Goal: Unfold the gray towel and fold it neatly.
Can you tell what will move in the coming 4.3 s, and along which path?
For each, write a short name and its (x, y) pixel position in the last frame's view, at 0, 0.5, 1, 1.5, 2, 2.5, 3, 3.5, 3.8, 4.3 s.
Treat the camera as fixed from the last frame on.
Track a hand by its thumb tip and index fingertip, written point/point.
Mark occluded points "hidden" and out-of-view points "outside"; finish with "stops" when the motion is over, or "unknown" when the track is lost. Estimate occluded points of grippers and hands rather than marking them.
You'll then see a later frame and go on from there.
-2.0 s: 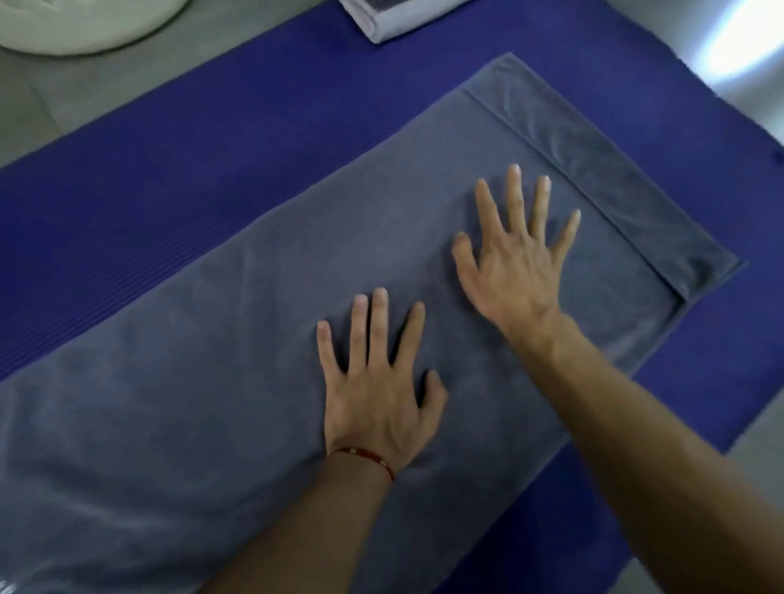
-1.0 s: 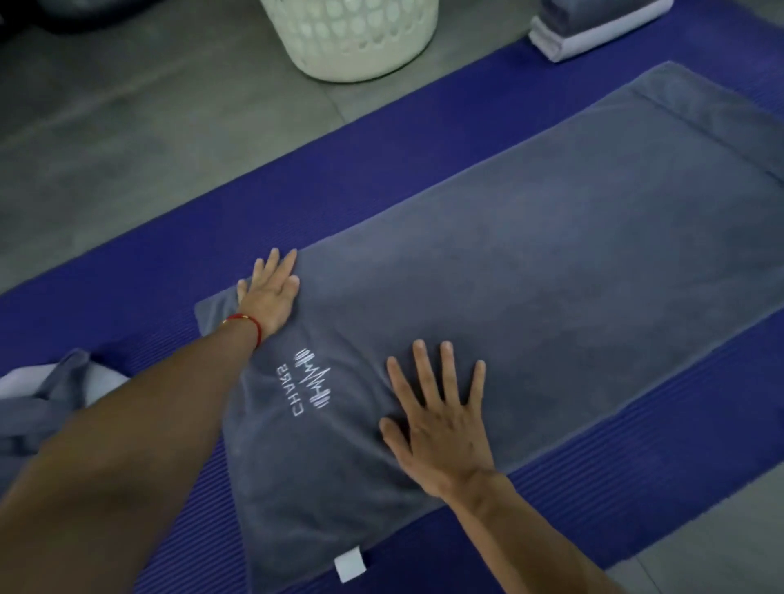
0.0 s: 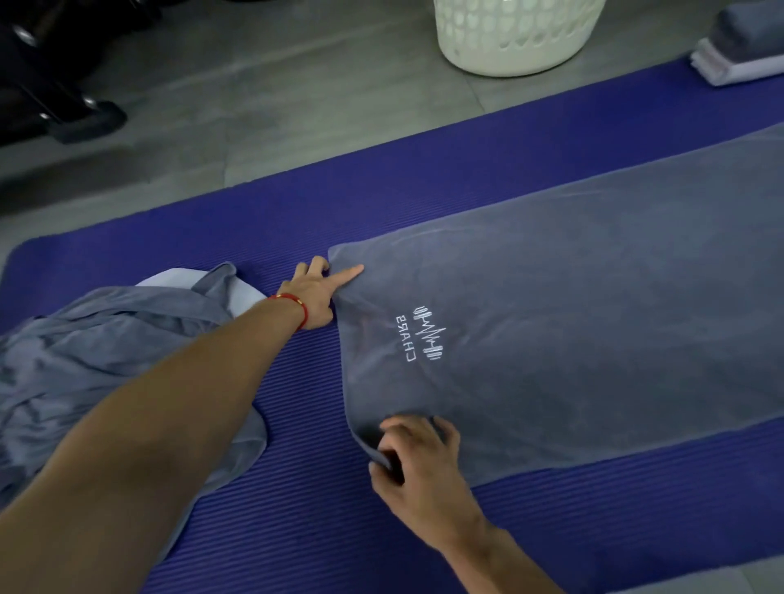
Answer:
gray towel with white logo: (600, 312) (645, 274) (627, 297) (642, 297) (686, 294) (698, 287) (697, 277) outside outside outside
left hand: (327, 310)/(359, 266) (364, 245)/(369, 245) (645, 92)/(643, 99) outside outside outside outside outside outside outside
right hand: (370, 466)/(381, 462) (586, 374)/(605, 378) outside outside outside outside outside outside unknown

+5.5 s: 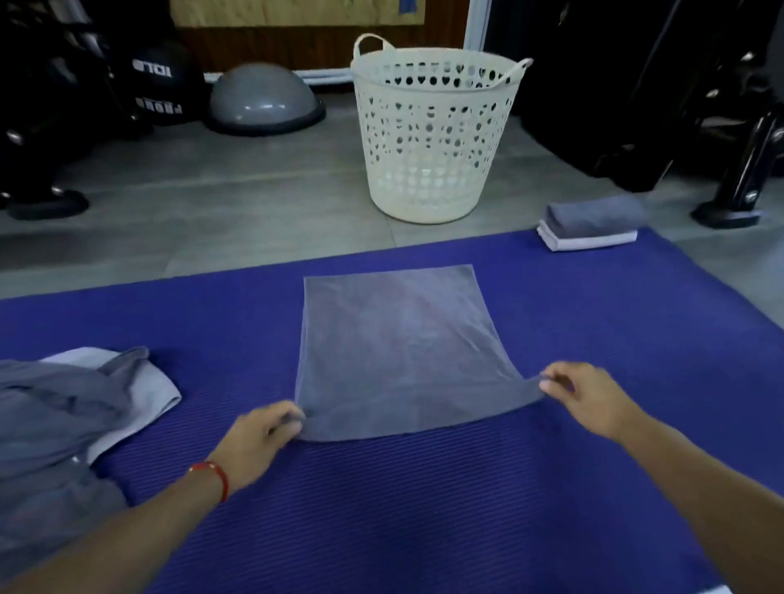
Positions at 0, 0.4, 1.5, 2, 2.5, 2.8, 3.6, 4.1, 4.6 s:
gray towel with white logo: (398, 355) (419, 448) (427, 458) (415, 446) (415, 446) (415, 446) (414, 438) (413, 429) (421, 472)
left hand: (296, 421)/(303, 424) outside (295, 332)/(288, 333) (371, 415)/(360, 381) (393, 562)/(393, 504) (375, 585)/(394, 532) (329, 563)/(326, 559) (286, 491)/(297, 500) (285, 451)/(291, 461)
right hand: (545, 383)/(547, 391) (593, 553)/(594, 557) (478, 309)/(485, 305) (440, 391)/(447, 357) (510, 521)/(503, 468) (531, 536)/(519, 489) (570, 495)/(578, 496) (554, 439)/(553, 444) (538, 403)/(541, 406)

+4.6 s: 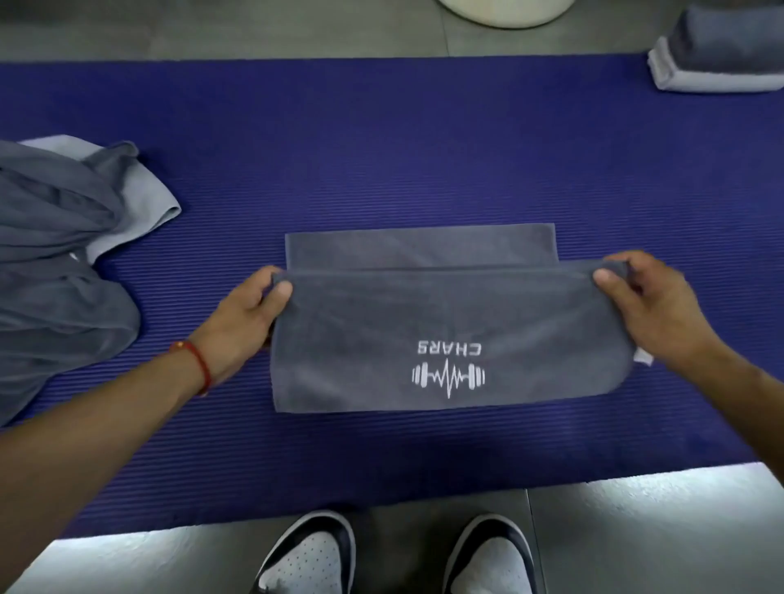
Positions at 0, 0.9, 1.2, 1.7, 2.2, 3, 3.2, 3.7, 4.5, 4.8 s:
gray towel with white logo: (441, 325) (432, 306) (430, 304) (435, 303) (436, 301) (362, 304) (362, 307) (366, 308) (474, 319) (460, 336)
left hand: (295, 280)/(302, 292) (309, 283)/(286, 273) (304, 342)/(281, 318) (446, 335)/(456, 284) (425, 313)/(438, 266) (298, 275)/(290, 263) (303, 282)/(286, 274) (308, 299)/(282, 268) (413, 397)/(431, 365) (406, 384)/(416, 382)
right hand: (599, 271)/(600, 276) (545, 274)/(568, 269) (555, 320)/(584, 322) (545, 290)/(560, 299) (551, 260)/(551, 271) (401, 322)/(387, 285) (403, 318)/(389, 286) (397, 234)/(417, 206) (543, 382)/(545, 320) (536, 382)/(501, 359)

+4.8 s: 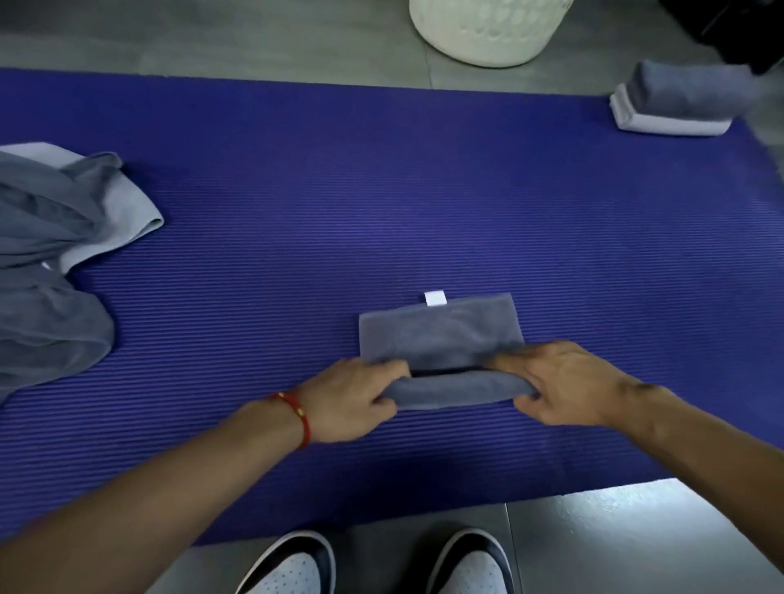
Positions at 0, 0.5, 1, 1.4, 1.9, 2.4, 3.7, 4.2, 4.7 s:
gray towel with white logo: (443, 352) (438, 356) (430, 353) (436, 355) (505, 190) (646, 26) (539, 104) (539, 110) (537, 97)
left hand: (391, 399)/(401, 396) (363, 337)/(356, 339) (364, 334)/(347, 333) (367, 335)/(359, 344) (424, 153)/(423, 174) outside (495, 89)/(483, 103) (512, 83)/(494, 85) (406, 221)/(411, 146)
right hand: (515, 397)/(482, 374) (486, 332)/(502, 320) (459, 324)/(450, 308) (499, 329)/(509, 360) (581, 155)/(565, 162) outside (533, 74)/(548, 67) (521, 87)/(535, 84) (426, 239)/(433, 175)

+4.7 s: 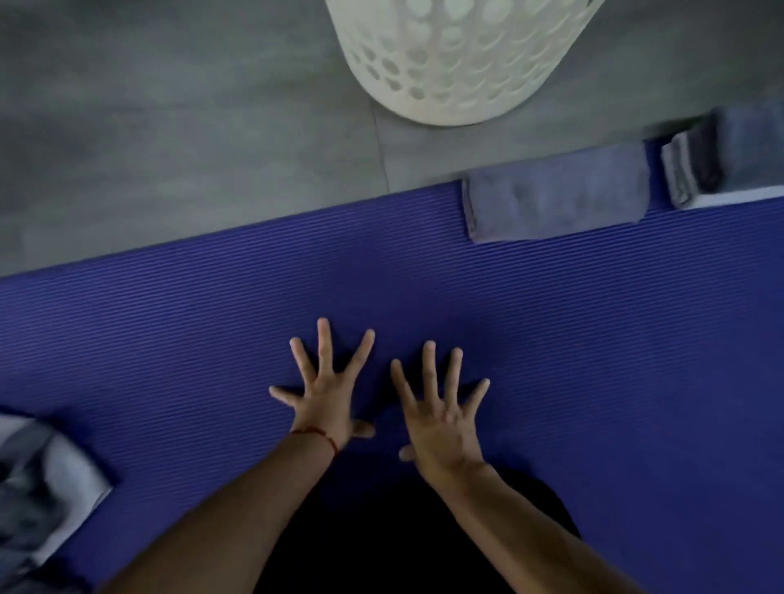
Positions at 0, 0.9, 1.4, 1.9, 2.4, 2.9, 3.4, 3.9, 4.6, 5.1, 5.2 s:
gray towel with pocket flap: (75, 478) (75, 478) (75, 478) (75, 478) (85, 467) (82, 471) (82, 476) (161, 466) (345, 423) (368, 463) (378, 474)
left hand: (372, 430)/(365, 329) (376, 439)/(379, 341) (348, 531)/(354, 484) outside outside outside outside outside outside (172, 590)/(124, 567) (165, 562)/(127, 552)
right hand: (399, 449)/(399, 358) (406, 451)/(398, 357) (416, 517)/(393, 461) outside outside outside outside outside outside outside outside

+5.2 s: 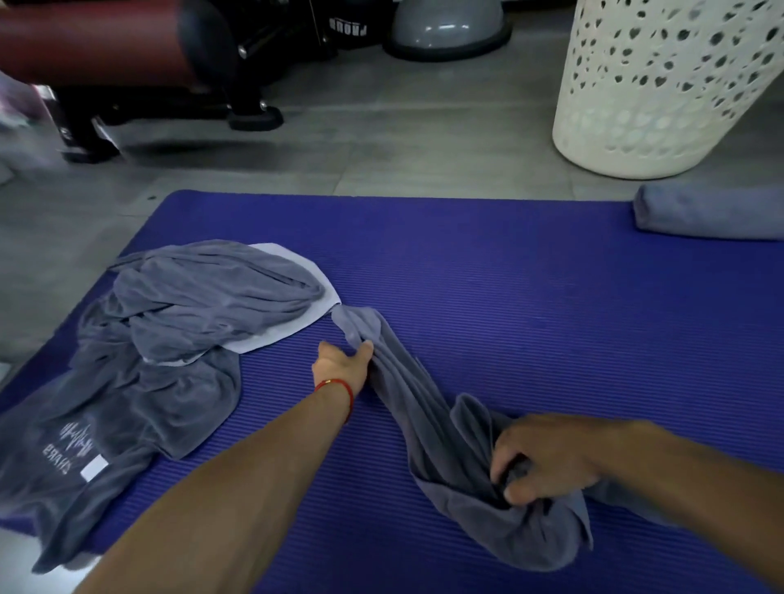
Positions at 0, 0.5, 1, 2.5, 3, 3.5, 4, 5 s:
gray towel with pocket flap: (484, 472) (497, 471) (468, 479) (516, 333) (661, 158) hidden hidden outside
left hand: (370, 344)/(331, 344) (384, 380)/(388, 361) (340, 383)/(335, 377) (352, 125)/(360, 120) outside unknown
right hand: (503, 499)/(487, 483) (446, 362)/(410, 306) (379, 367)/(382, 359) (730, 235)/(737, 244) outside unknown

